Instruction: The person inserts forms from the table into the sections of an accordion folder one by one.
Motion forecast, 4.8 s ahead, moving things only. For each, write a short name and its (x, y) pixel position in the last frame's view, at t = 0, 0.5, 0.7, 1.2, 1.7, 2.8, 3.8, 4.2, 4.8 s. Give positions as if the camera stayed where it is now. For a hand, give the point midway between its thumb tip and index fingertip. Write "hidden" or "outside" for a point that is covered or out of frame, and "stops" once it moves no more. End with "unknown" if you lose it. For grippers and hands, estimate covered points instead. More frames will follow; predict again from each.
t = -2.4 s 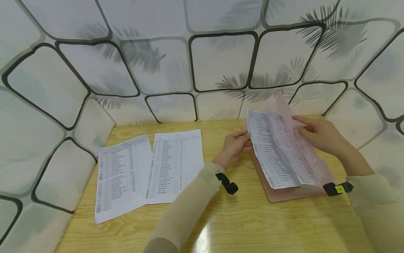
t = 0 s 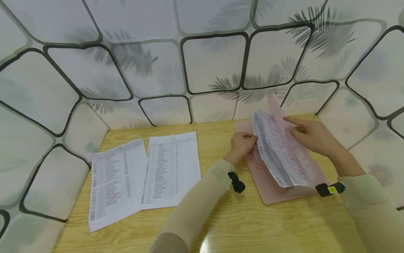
left hand: (256, 137) (254, 136) (247, 135) (220, 136) (189, 141) (145, 150) (146, 159) (148, 162) (149, 163)

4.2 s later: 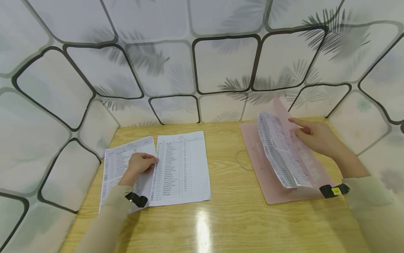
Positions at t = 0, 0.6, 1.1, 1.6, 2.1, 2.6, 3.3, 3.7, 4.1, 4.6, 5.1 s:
printed paper form: (182, 167) (183, 168) (184, 169) (185, 168) (188, 164) (198, 160) (217, 155) (224, 154) (229, 153) (234, 153) (238, 150)
left hand: (157, 160) (157, 160) (158, 157) (160, 156) (164, 154) (174, 150) (192, 144) (199, 143) (204, 142) (208, 140) (210, 139)

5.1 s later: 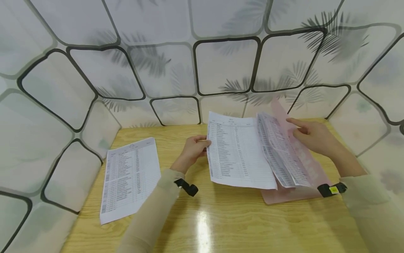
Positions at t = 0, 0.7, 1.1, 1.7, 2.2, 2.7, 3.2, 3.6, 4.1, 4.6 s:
printed paper form: (239, 150) (248, 151) (253, 153) (258, 154) (261, 155) (263, 157) (263, 157) (264, 157) stops
left hand: (211, 140) (220, 140) (226, 141) (230, 142) (236, 143) (241, 145) (246, 146) (248, 145) (250, 146) (253, 147)

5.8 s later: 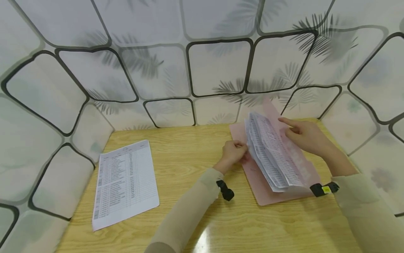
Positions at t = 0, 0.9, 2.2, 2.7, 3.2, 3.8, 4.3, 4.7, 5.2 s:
printed paper form: (125, 183) (125, 183) (125, 183) (125, 183) (125, 183) (127, 182) (128, 183) (133, 181) (142, 175)
left hand: (247, 147) (208, 141) (129, 158) (104, 175) (94, 181) (96, 187) (97, 187) (105, 181) (116, 177)
right hand: (282, 124) (279, 125) (277, 125) stops

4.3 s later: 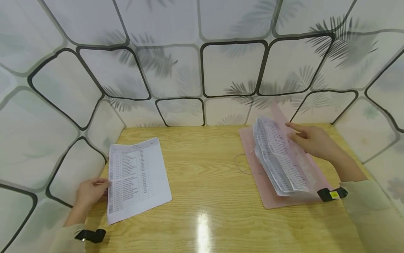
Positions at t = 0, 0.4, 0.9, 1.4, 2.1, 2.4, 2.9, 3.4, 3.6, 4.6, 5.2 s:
printed paper form: (138, 179) (143, 177) (152, 172) (166, 169) (192, 167) (201, 166) (213, 164) (222, 162) (224, 161) (226, 157) (228, 156)
left hand: (108, 181) (115, 176) (126, 172) (140, 169) (167, 164) (175, 162) (187, 158) (195, 156) (198, 156) (200, 154) (201, 152)

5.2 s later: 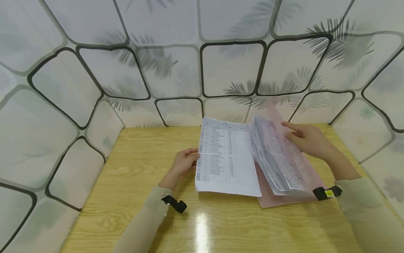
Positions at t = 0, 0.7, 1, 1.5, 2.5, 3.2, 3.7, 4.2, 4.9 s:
printed paper form: (227, 156) (231, 157) (236, 159) (245, 162) (254, 165) (256, 166) (257, 165) (259, 165) (256, 166)
left hand: (201, 152) (205, 155) (208, 156) (218, 160) (234, 162) (241, 161) (245, 160) (250, 160) (247, 158)
right hand: (282, 129) (281, 129) (281, 129) (280, 129) (279, 129) (279, 128) (278, 128) (278, 127) (273, 129)

